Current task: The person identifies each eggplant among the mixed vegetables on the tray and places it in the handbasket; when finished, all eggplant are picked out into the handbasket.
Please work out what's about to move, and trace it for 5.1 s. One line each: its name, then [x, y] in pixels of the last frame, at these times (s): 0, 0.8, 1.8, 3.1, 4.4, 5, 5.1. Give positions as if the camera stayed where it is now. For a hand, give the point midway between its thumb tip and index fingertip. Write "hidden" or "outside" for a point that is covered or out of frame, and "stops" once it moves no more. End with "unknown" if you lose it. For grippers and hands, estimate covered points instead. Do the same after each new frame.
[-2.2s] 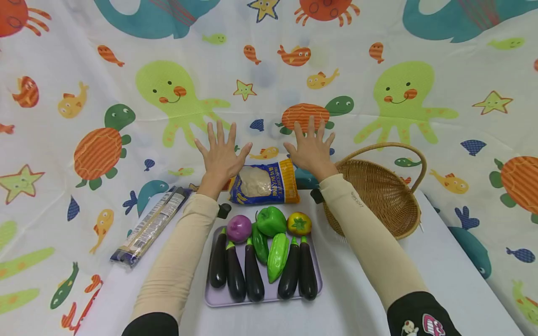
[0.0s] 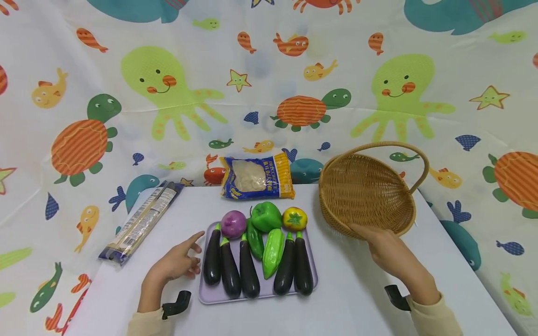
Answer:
dark purple eggplant: [303, 266] [303, 266] [303, 266] [300, 266] [307, 270] [346, 249] [356, 232]
right hand: [355, 232] [354, 242] [338, 253] [290, 251] [294, 253] [333, 228] [344, 211]

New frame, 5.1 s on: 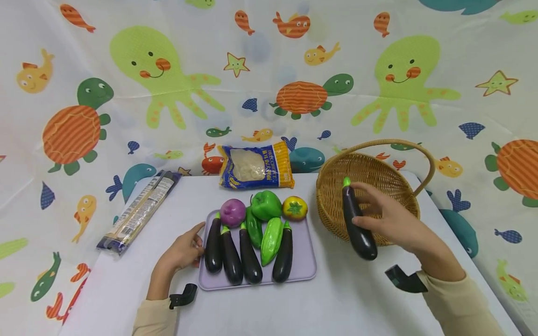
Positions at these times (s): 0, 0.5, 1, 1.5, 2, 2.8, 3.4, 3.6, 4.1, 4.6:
dark purple eggplant: [357, 222] [351, 188] [340, 198] [336, 203] [337, 204] [341, 208] [345, 208] stops
right hand: [345, 201] [341, 173] [328, 186] [326, 193] [327, 194] [330, 192] [333, 190] [334, 186] [340, 176] [311, 204]

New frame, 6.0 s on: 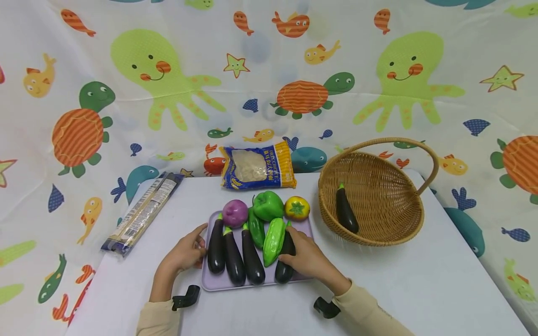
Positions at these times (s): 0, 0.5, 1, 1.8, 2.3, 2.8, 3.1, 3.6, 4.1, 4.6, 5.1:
dark purple eggplant: [286, 256] [287, 256] [291, 257] [301, 262] [344, 248] [383, 218] [390, 201] [373, 192] [362, 203] [358, 206] [358, 207]
right hand: [278, 242] [279, 244] [282, 244] [292, 248] [338, 231] [385, 203] [386, 190] [365, 182] [353, 197] [348, 200] [349, 202]

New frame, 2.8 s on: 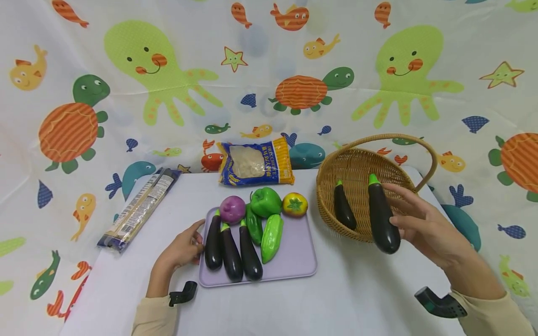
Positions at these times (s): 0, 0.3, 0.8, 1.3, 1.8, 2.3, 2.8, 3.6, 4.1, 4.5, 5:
dark purple eggplant: [382, 217] [387, 199] [372, 188] [358, 199] [354, 201] [356, 202] [357, 205] [351, 206] stops
right hand: [383, 200] [385, 187] [363, 179] [352, 194] [346, 197] [347, 199] [347, 199] [352, 185] [350, 174] [313, 200] [245, 239]

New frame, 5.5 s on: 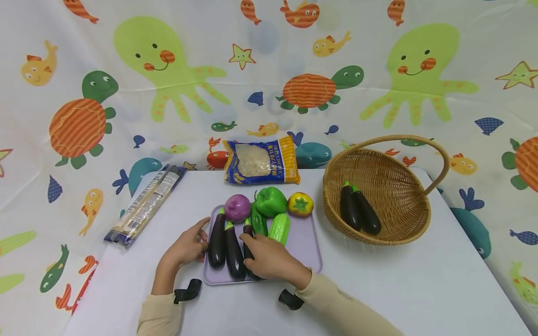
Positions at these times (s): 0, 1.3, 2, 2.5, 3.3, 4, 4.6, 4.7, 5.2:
dark purple eggplant: [250, 250] [251, 249] [262, 253] [292, 244] [374, 219] [388, 195] [382, 197] [380, 199] [380, 206]
right hand: [238, 250] [240, 251] [249, 250] [279, 236] [367, 209] [377, 185] [368, 191] [368, 194] [368, 201]

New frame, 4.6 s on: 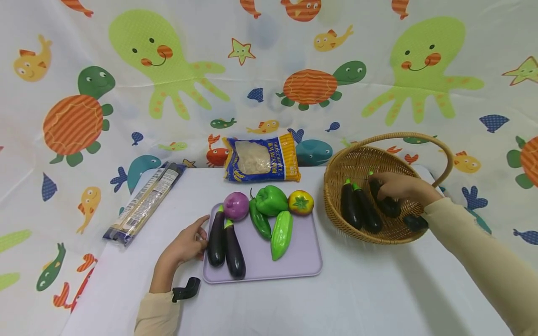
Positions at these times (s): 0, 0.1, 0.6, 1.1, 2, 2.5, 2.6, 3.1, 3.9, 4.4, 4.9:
dark purple eggplant: [383, 196] [382, 198] [382, 205] [381, 209] [376, 211] stops
right hand: [370, 189] [369, 192] [370, 200] [368, 202] [364, 200] [363, 199] [364, 198] [367, 191] [345, 193] [250, 235] [225, 238]

